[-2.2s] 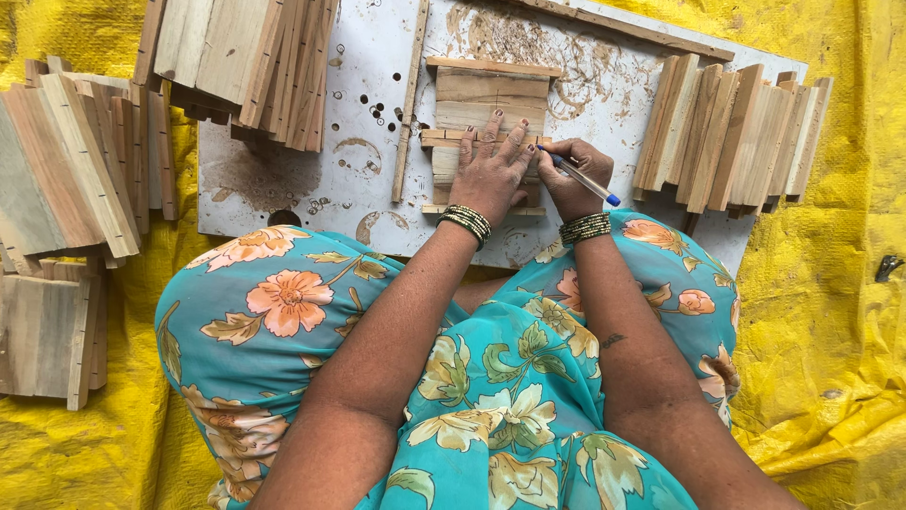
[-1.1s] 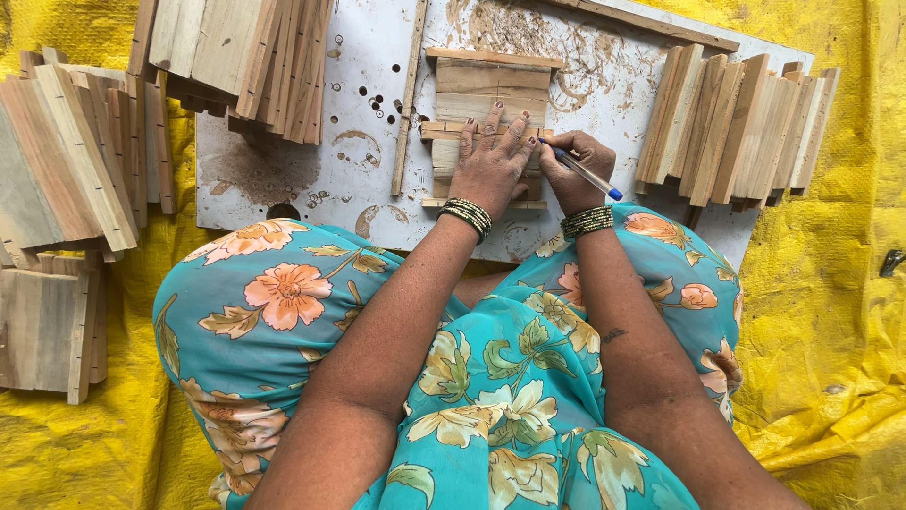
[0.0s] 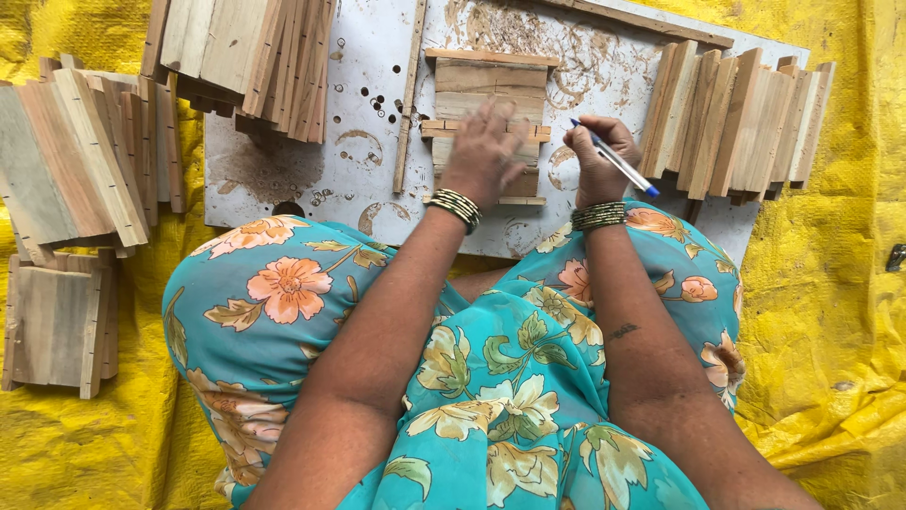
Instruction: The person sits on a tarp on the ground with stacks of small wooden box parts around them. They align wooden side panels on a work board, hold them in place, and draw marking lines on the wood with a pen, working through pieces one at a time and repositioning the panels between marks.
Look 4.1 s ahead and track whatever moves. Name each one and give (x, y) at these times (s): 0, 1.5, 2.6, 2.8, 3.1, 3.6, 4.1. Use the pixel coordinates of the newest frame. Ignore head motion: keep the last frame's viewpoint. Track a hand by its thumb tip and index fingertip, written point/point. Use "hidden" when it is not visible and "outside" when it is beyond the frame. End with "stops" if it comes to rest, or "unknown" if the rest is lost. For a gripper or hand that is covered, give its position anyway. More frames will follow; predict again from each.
blue-capped ballpoint pen: (614, 157) (554, 175) (551, 179) (550, 180) (551, 178) (550, 180) (552, 173)
left hand: (520, 169)/(525, 121) (509, 149)/(509, 143) (508, 149)/(511, 137) (507, 156)/(511, 136) (509, 148)/(511, 141) stops
right hand: (576, 124)/(581, 118) (523, 146)/(526, 143) (521, 145)/(525, 144) (521, 148)/(526, 148) (519, 146)/(525, 146) (519, 147)/(525, 148) (523, 141)/(524, 139)

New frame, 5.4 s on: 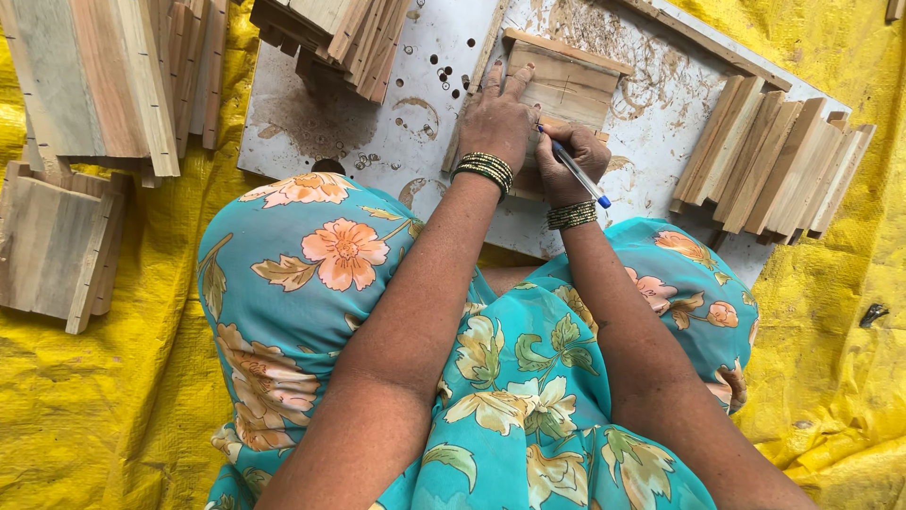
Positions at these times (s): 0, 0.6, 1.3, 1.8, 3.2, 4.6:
blue-capped ballpoint pen: (573, 166) (573, 169) (572, 170) (572, 171) (575, 166) (557, 152)
left hand: (538, 115)/(533, 94) (537, 116)/(532, 116) (536, 117)/(533, 121) (537, 117)/(533, 121) (532, 121)/(532, 121) (506, 108)/(512, 101)
right hand: (543, 133)/(548, 130) (544, 134)/(547, 134) (544, 134)/(547, 134) (543, 134)/(547, 134) (545, 129)/(548, 126) (521, 118)/(525, 114)

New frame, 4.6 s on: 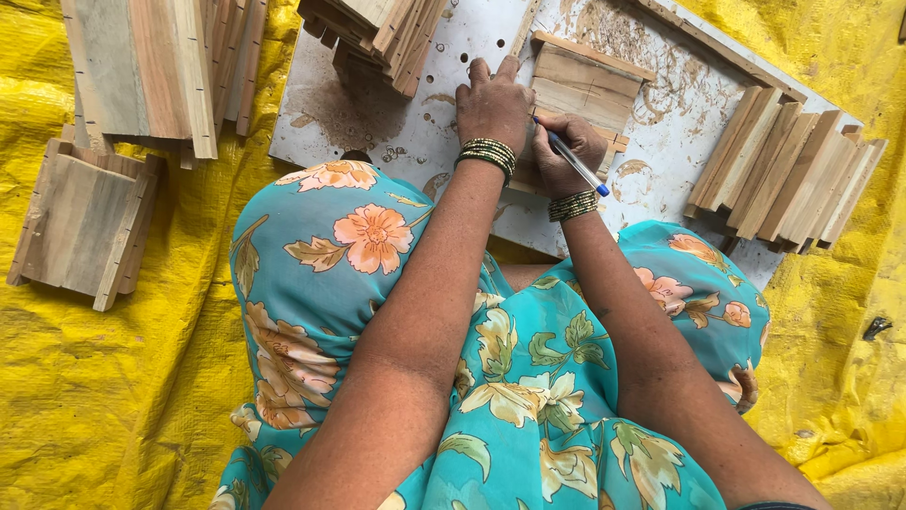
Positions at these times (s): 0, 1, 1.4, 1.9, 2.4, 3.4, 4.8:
blue-capped ballpoint pen: (572, 157) (570, 158) (569, 160) (569, 162) (569, 156) (661, 164) (615, 191)
left hand: (524, 113)/(530, 106) (525, 108)/(530, 101) (525, 106)/(529, 103) (524, 108)/(529, 104) (528, 104)/(528, 104) (518, 84)/(507, 91) (524, 120)/(496, 117)
right hand: (538, 123)/(542, 119) (535, 119)/(539, 116) (534, 121)/(539, 119) (536, 123)/(539, 121) (541, 114)/(544, 113) (646, 114)/(637, 103) (611, 145)/(607, 139)

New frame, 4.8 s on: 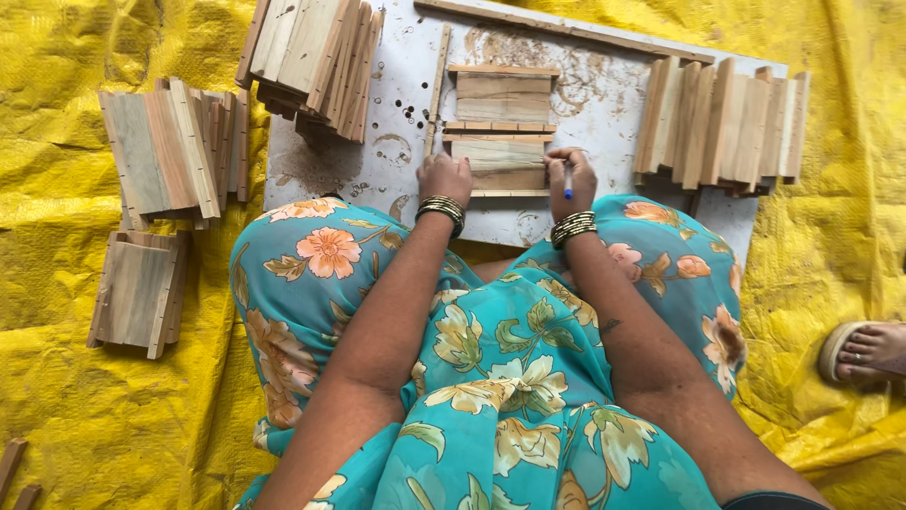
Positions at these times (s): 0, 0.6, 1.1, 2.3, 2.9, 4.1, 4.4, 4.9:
blue-capped ballpoint pen: (568, 180) (617, 179) (625, 172) (746, 185) (797, 258) (847, 451) (856, 479) (857, 494)
grayish wooden side panel with rails: (500, 164) (369, 136) (120, 286) (128, 293) stops
tan wooden side panel with rails: hidden hidden hidden (754, 130) (735, 173) (861, 404) (817, 395) (807, 410)
left hand: (471, 141)/(450, 145) (320, 145)/(313, 141) (83, 308)/(74, 306) (321, 142)/(325, 134) (326, 134)/(336, 129) (294, 141)/(301, 137) (296, 140)/(304, 135) (304, 140)/(312, 132)
right hand: (551, 141)/(546, 137) (596, 146)/(584, 145) (600, 137)/(589, 135) (736, 150)/(752, 163) (774, 205)/(779, 217) (874, 445)/(872, 449) (860, 442)/(882, 468) (847, 446)/(870, 474)

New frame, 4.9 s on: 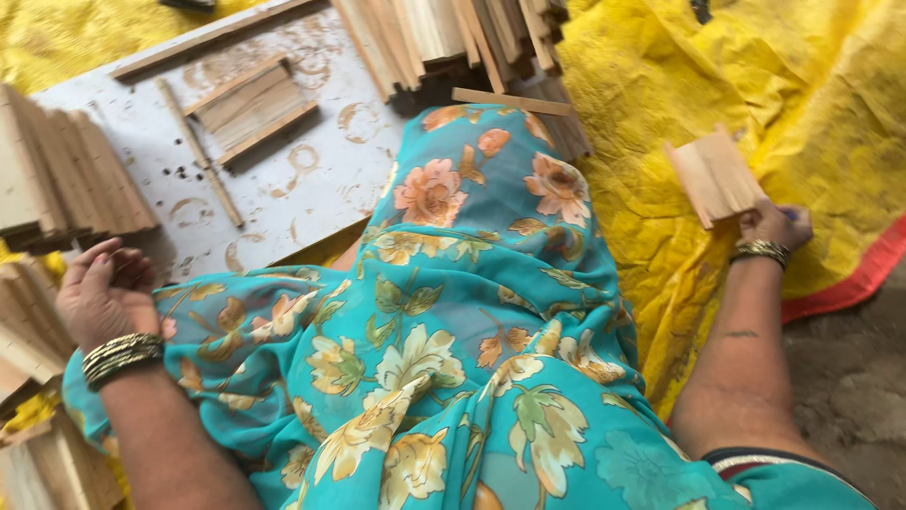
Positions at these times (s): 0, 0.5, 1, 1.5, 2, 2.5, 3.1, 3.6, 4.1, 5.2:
blue-capped ballpoint pen: (790, 215) (809, 174) (395, 89) (360, 116) (351, 123) (365, 114) (366, 113) (365, 113) (366, 114) (393, 99)
tan wooden side panel with rails: (715, 177) (707, 160) (322, 153) (313, 158) (306, 156) (308, 158) (315, 156) (314, 157) (315, 157) (327, 162)
left hand: (101, 246)/(104, 234) (121, 228)/(125, 214) (267, 155)/(274, 154) (292, 175)/(285, 188) (278, 183)/(276, 177) (254, 164)/(243, 153) (268, 171)/(255, 158) (266, 168)/(254, 157) (268, 171)/(255, 157) (388, 184)/(342, 125)
right hand: (760, 183)/(790, 192) (751, 152)/(777, 161) (340, 102)/(361, 84) (319, 110)/(338, 96) (320, 104)/(331, 90) (338, 90)/(345, 85) (339, 91)/(348, 87) (340, 91)/(348, 88) (340, 93)/(349, 88) (347, 102)/(344, 95)

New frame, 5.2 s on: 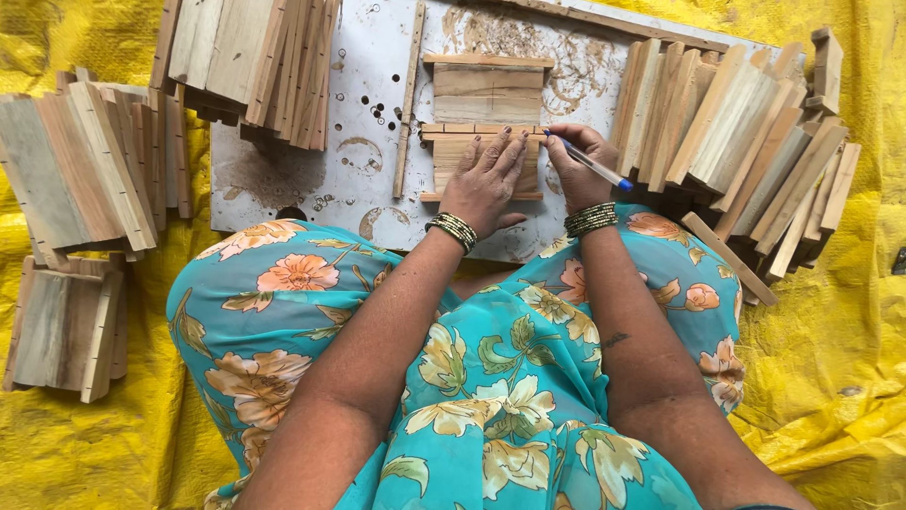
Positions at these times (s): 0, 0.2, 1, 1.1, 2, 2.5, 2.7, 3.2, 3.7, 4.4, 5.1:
blue-capped ballpoint pen: (590, 163) (587, 165) (583, 170) (584, 171) (581, 174) (582, 175) (582, 171) (583, 172) (585, 173) (570, 163) (570, 174)
tan wooden side panel with rails: (481, 167) (484, 169) (491, 170) (491, 171) (491, 171) (492, 171) (494, 171) (494, 170) (494, 170) (500, 164) (507, 168)
left hand: (520, 223)/(522, 146) (519, 216)/(532, 145) (525, 187)/(539, 151) (524, 186)/(538, 153) (525, 184)/(538, 150) (527, 184)/(537, 155) (526, 185)/(536, 156) (528, 184)/(539, 155) (525, 185)/(536, 156) (506, 196)/(512, 130) (512, 162)/(514, 132)
right hand: (546, 135)/(548, 127) (547, 138)/(552, 134) (550, 148)/(554, 142) (550, 147)/(554, 141) (549, 148)/(553, 143) (549, 147)/(554, 144) (550, 147)/(554, 141) (551, 147)/(555, 142) (552, 144)/(556, 142) (530, 124)/(534, 123) (532, 141)/(539, 138)

